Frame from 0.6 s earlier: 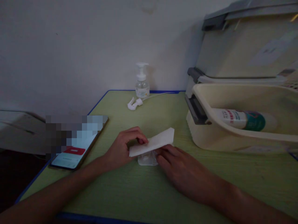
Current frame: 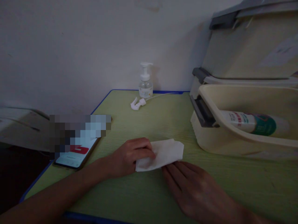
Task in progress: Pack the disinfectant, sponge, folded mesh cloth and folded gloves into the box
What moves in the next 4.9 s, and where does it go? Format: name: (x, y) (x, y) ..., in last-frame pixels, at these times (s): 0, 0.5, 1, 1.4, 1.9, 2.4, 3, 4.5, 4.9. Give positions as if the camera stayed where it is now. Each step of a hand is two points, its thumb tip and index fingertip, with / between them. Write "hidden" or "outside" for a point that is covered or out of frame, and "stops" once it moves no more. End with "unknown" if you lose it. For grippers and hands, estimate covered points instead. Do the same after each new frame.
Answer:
white mesh cloth: (160, 155) (158, 154) (161, 152) (161, 153) (162, 153) (161, 153) (158, 154) (164, 148) (160, 151)
left hand: (148, 157)/(154, 160) (151, 157)/(155, 159) (151, 151)/(153, 156) (151, 151)/(153, 158) (142, 149)/(152, 159) (157, 153)/(148, 159) (150, 160)/(151, 146) (151, 145)/(150, 137) (145, 149)/(150, 155)
right hand: (176, 174)/(163, 173) (179, 159)/(171, 160) (179, 157)/(172, 157) (175, 163)/(173, 166) (183, 160)/(171, 165) (168, 151)/(164, 151) (167, 159)/(163, 143) (174, 156)/(168, 139) (176, 154)/(170, 157)

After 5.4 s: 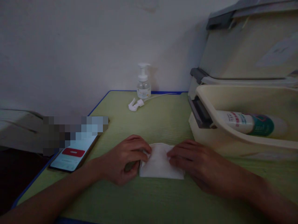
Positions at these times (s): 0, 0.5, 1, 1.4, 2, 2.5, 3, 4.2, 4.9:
white mesh cloth: (161, 162) (159, 162) (159, 161) (162, 158) (162, 157) (162, 153) (162, 159) (165, 163) (165, 162)
left hand: (141, 160)/(149, 166) (150, 172)/(149, 163) (149, 173)/(153, 156) (157, 179)/(158, 162) (151, 166)/(158, 162) (152, 152)/(155, 157) (151, 172)/(155, 165) (146, 175)/(160, 175) (148, 177)/(165, 152)
right hand: (180, 161)/(168, 165) (166, 169)/(160, 148) (173, 171)/(166, 167) (178, 171)/(169, 171) (177, 162)/(169, 165) (172, 153)/(170, 158) (176, 172)/(175, 168) (181, 149)/(175, 154) (174, 180)/(175, 182)

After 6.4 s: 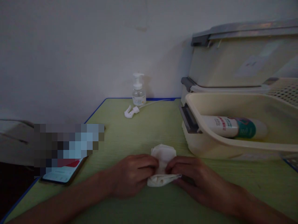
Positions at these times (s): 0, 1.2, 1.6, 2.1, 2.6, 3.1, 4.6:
white mesh cloth: (163, 166) (163, 153) (162, 154) (161, 154) (162, 153) (167, 165) (166, 157)
left hand: (152, 172)/(158, 178) (155, 148)/(150, 136) (154, 150)/(155, 142) (156, 151)/(161, 149) (159, 162)/(160, 148) (163, 163)/(159, 165) (165, 169)/(164, 147)
right hand: (172, 176)/(167, 183) (171, 148)/(169, 151) (170, 152)/(163, 153) (170, 157)/(161, 151) (170, 156)/(165, 154) (165, 164)/(167, 159) (166, 167)/(162, 154)

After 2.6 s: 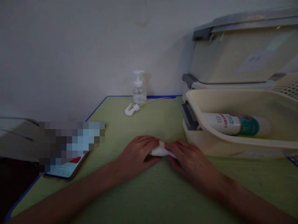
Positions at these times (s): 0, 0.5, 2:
white mesh cloth: (162, 150) (167, 161) (165, 153)
left hand: (159, 159)/(160, 145) (162, 159)/(158, 162) (164, 166)/(164, 144)
right hand: (170, 153)/(165, 151) (164, 160)/(166, 156) (165, 164)/(161, 151)

